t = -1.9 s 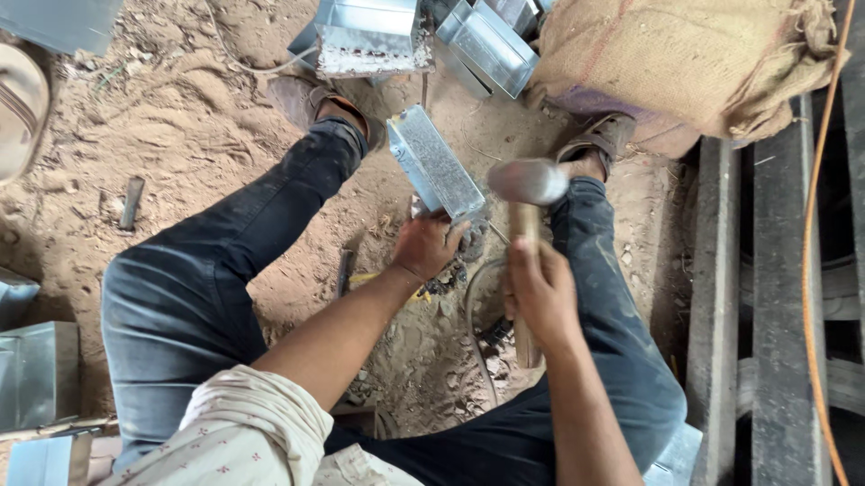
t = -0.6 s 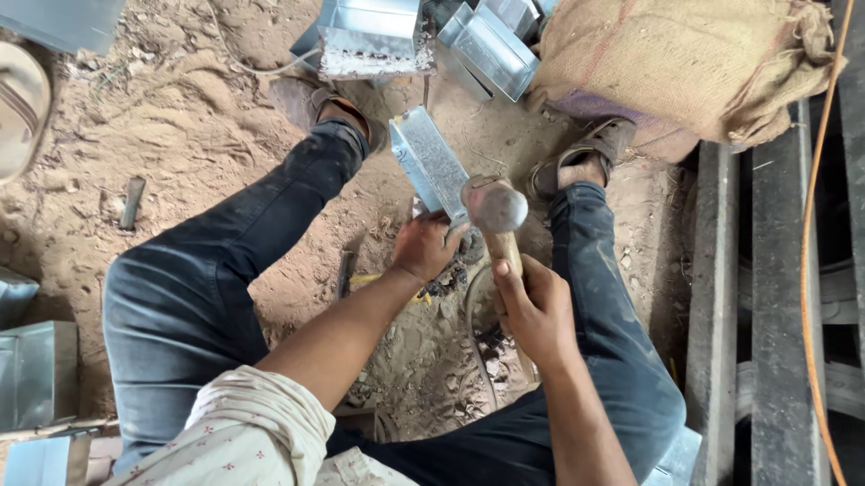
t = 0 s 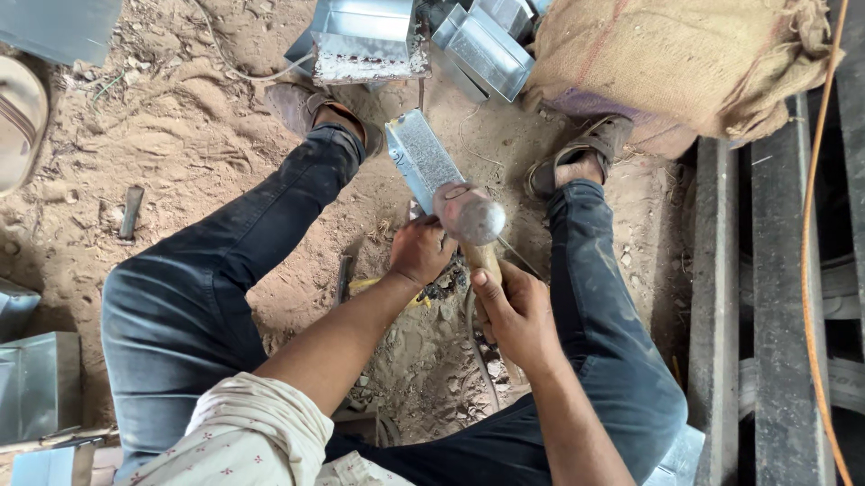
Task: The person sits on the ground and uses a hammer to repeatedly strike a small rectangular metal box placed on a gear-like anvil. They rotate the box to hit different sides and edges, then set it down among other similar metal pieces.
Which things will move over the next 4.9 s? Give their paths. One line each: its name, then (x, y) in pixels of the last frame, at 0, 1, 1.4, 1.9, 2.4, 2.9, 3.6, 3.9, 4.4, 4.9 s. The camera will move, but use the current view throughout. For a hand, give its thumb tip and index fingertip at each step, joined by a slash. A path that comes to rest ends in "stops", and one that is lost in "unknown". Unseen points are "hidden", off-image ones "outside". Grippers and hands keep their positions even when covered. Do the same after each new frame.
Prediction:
wooden-handled hammer: (478, 250) (519, 241) (484, 241) (514, 240) (508, 250) (540, 232) (531, 252) (526, 246) (515, 249) (518, 242)
small rectangular sheet-metal box: (426, 167) (433, 169) (430, 160) (428, 214) (442, 211) (430, 171) (434, 173) (436, 176) (435, 172) (443, 183)
left hand: (454, 235)/(448, 228) (461, 229)/(453, 224) (455, 230)/(450, 223) (462, 249)/(454, 231) (478, 266)/(475, 252) (461, 234)/(460, 221) (463, 235)/(462, 225) (465, 235)/(461, 224) (460, 234)/(456, 227) (434, 243)/(435, 244)
right hand: (476, 270)/(477, 295) (511, 260)/(492, 268) (485, 255)/(480, 287) (504, 252)/(500, 280) (497, 264)/(495, 284) (545, 254)/(524, 269) (526, 267)/(517, 292) (526, 261)/(511, 280) (513, 260)/(508, 281) (522, 252)/(510, 283)

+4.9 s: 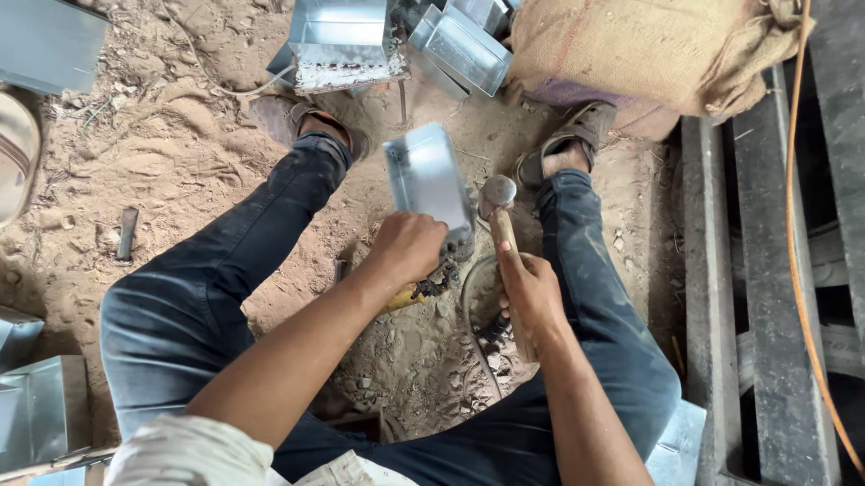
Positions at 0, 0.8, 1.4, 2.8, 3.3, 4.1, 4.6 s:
wooden-handled hammer: (503, 234) (526, 223) (539, 220) (507, 221) (513, 207) (538, 222) (538, 223)
small rectangular sheet-metal box: (428, 182) (422, 179) (411, 191) (407, 191) (405, 191) (445, 151) (425, 159)
left hand: (424, 242)/(425, 243) (429, 190)/(436, 186) (446, 176)/(434, 170) (437, 179)/(425, 182) (437, 178)/(426, 179) (433, 203)/(429, 166) (452, 202)/(436, 197)
right hand: (507, 243)/(498, 274) (527, 236)/(516, 264) (541, 239)/(524, 266) (507, 238)/(497, 269) (507, 221)/(497, 252) (529, 233)/(517, 259) (530, 234)/(518, 261)

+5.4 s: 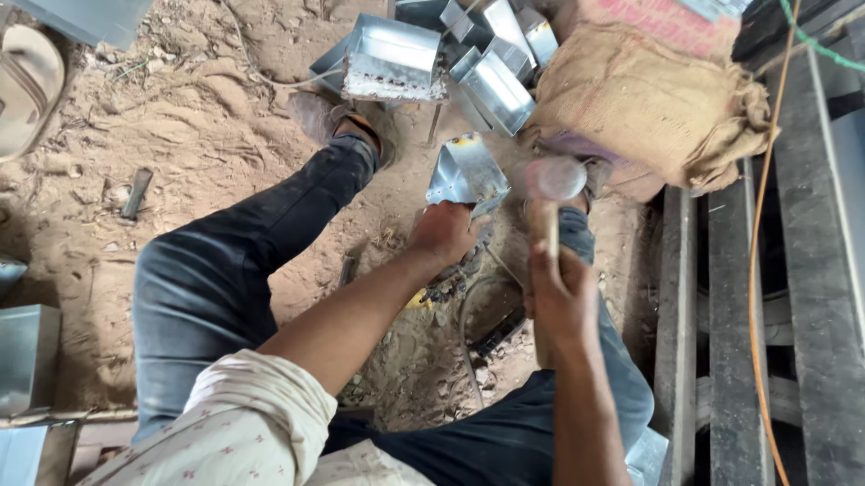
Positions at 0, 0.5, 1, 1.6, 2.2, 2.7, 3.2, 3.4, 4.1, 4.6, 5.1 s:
wooden-handled hammer: (545, 223) (540, 218) (542, 220) (514, 227) (525, 228) (562, 220) (571, 232) (538, 236) (545, 237) (535, 245) (535, 242)
small rectangular sheet-metal box: (466, 175) (463, 175) (469, 175) (465, 171) (469, 176) (465, 188) (469, 190) stops
left hand: (487, 222)/(467, 216) (486, 221)/(468, 214) (486, 223)/(468, 223) (481, 225)/(469, 217) (485, 224)/(469, 221) (488, 233)/(470, 233) (489, 235)/(470, 232) (488, 236)/(471, 230) (490, 237)/(476, 232) stops
right hand: (538, 244)/(527, 271) (541, 238)/(531, 260) (542, 241)/(529, 264) (514, 250)/(504, 274) (519, 244)/(512, 274) (551, 251)/(535, 278) (549, 255)/(539, 281) (534, 258)/(525, 286) (529, 263)/(516, 281) (529, 263)/(520, 286) (532, 265)/(519, 288)

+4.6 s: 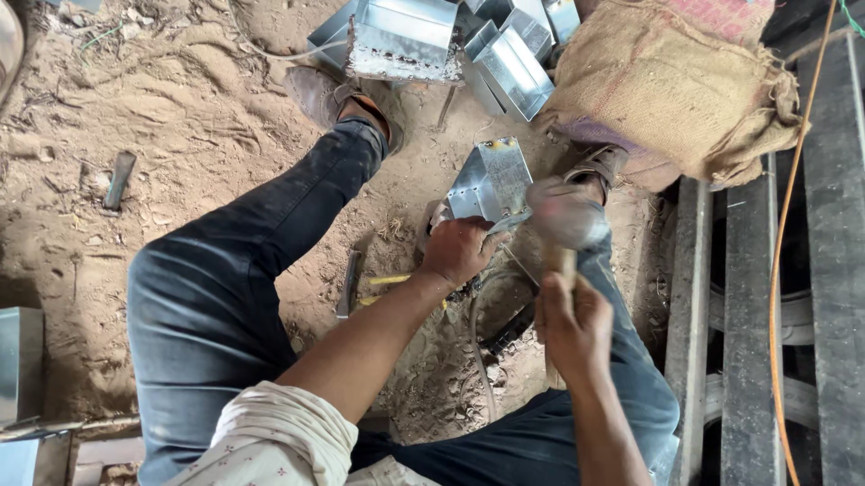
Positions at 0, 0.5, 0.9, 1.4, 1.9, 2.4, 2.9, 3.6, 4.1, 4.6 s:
wooden-handled hammer: (561, 254) (561, 250) (543, 264) (558, 283) (562, 282) (562, 283) (557, 286) (544, 239) (536, 261) (565, 275)
small rectangular sheet-metal box: (491, 185) (485, 186) (496, 189) (477, 185) (465, 243) (454, 263) (445, 214) (438, 209) (433, 210) (444, 189)
left hand: (507, 238)/(491, 232) (507, 238)/(494, 233) (506, 240)/(491, 233) (485, 237)/(479, 230) (472, 260)/(454, 248) (459, 263)/(454, 263) (489, 196)/(460, 205) (486, 200)/(450, 211) (480, 192)/(452, 205) (461, 224)/(468, 221)
right hand: (554, 273)/(543, 296) (558, 276)/(542, 299) (539, 287)/(523, 311) (556, 297)/(533, 320) (557, 297)/(534, 317) (551, 297)/(534, 319) (547, 297)/(531, 322) (542, 257)/(522, 281) (532, 276)/(514, 299) (557, 283)/(540, 301)

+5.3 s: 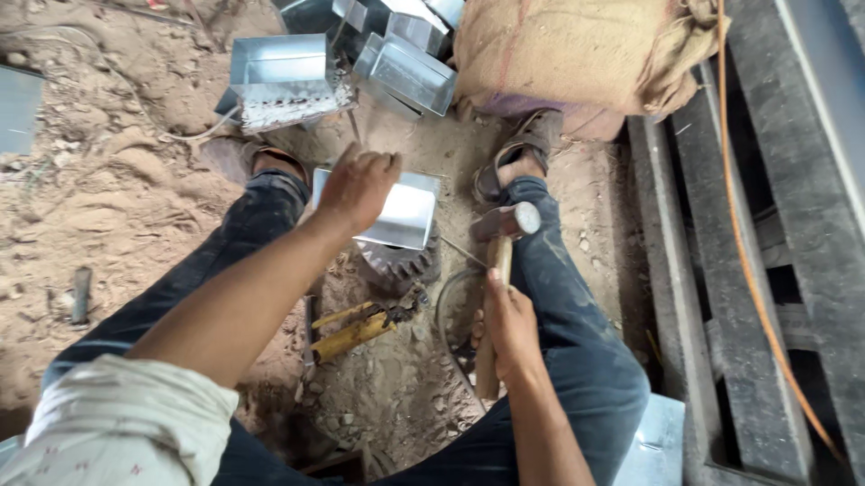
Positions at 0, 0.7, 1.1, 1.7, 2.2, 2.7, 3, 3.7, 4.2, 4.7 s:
wooden-handled hammer: (500, 261) (477, 290) (484, 283) (472, 262) (476, 246) (465, 247) (477, 232) (499, 248) (491, 249) (483, 254)
small rectangular sheet-metal box: (378, 207) (379, 216) (384, 218) (381, 217) (383, 219) (377, 222) (376, 218) (376, 220) (342, 217) (372, 218)
left hand: (383, 179)/(397, 161) (382, 209)/(404, 191) (392, 217)/(414, 197) (387, 223)/(413, 195) (384, 224)/(410, 198) (386, 227)/(408, 200) (382, 223)/(403, 199) (387, 226)/(387, 169) (391, 196)/(392, 200) (404, 193)/(392, 200)
right hand: (495, 271)/(484, 295) (468, 289)/(456, 304) (476, 288)/(464, 297) (470, 256)/(460, 286) (470, 244)/(455, 275) (463, 228)/(453, 256) (467, 222)/(459, 255) (503, 234)/(487, 269) (491, 237)/(478, 268) (482, 243)/(471, 273)

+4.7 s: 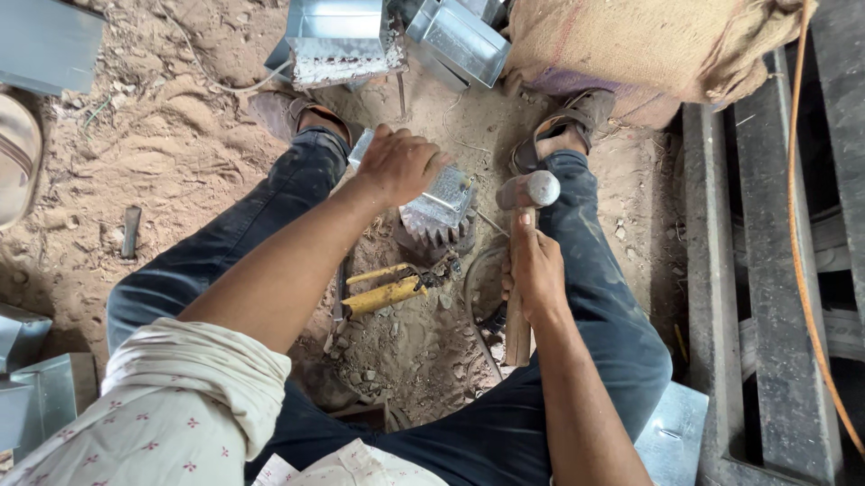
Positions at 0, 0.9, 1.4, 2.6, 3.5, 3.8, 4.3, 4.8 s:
wooden-handled hammer: (524, 227) (513, 225) (504, 197) (527, 224) (530, 184) (503, 204) (492, 210) (495, 207)
small rectangular sheet-metal box: (412, 181) (416, 187) (415, 181) (430, 156) (438, 161) (441, 157) stops
left hand: (449, 159)/(434, 166) (450, 160)/(440, 175) (454, 160)/(438, 180) (461, 200)/(447, 187) (463, 204)/(448, 196) (465, 204)/(452, 196) stops
right hand: (525, 214)/(509, 245) (517, 214)/(500, 244) (512, 194)/(496, 224) (534, 209)/(513, 239) (519, 179)/(510, 217) (503, 189)/(492, 224) (490, 200)/(486, 237) (491, 204)/(488, 237)

